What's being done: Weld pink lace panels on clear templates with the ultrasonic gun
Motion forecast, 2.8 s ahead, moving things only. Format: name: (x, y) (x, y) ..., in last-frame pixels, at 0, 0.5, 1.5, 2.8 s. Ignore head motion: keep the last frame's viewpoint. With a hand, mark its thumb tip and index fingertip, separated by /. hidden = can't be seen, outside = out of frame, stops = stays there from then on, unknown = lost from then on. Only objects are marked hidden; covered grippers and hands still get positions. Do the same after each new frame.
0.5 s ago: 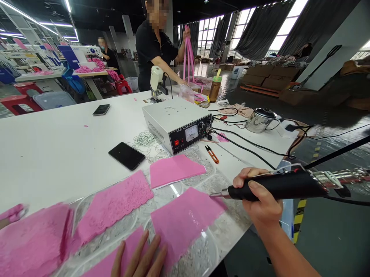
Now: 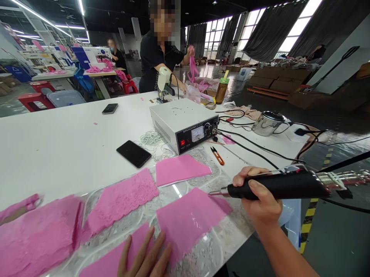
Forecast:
black ultrasonic welding gun: (282, 185) (272, 184) (235, 183) (202, 208)
right hand: (251, 180)/(252, 178) (244, 180)/(246, 179) (210, 181)/(213, 179) (182, 208)/(184, 202)

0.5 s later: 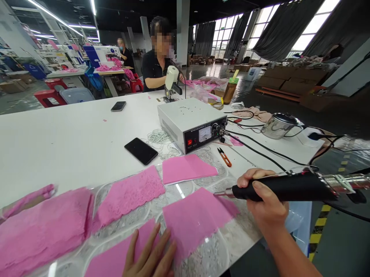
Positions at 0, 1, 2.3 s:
black ultrasonic welding gun: (286, 188) (246, 185) (212, 207)
right hand: (255, 182)/(258, 181) (220, 181)/(222, 180) (191, 206)/(193, 200)

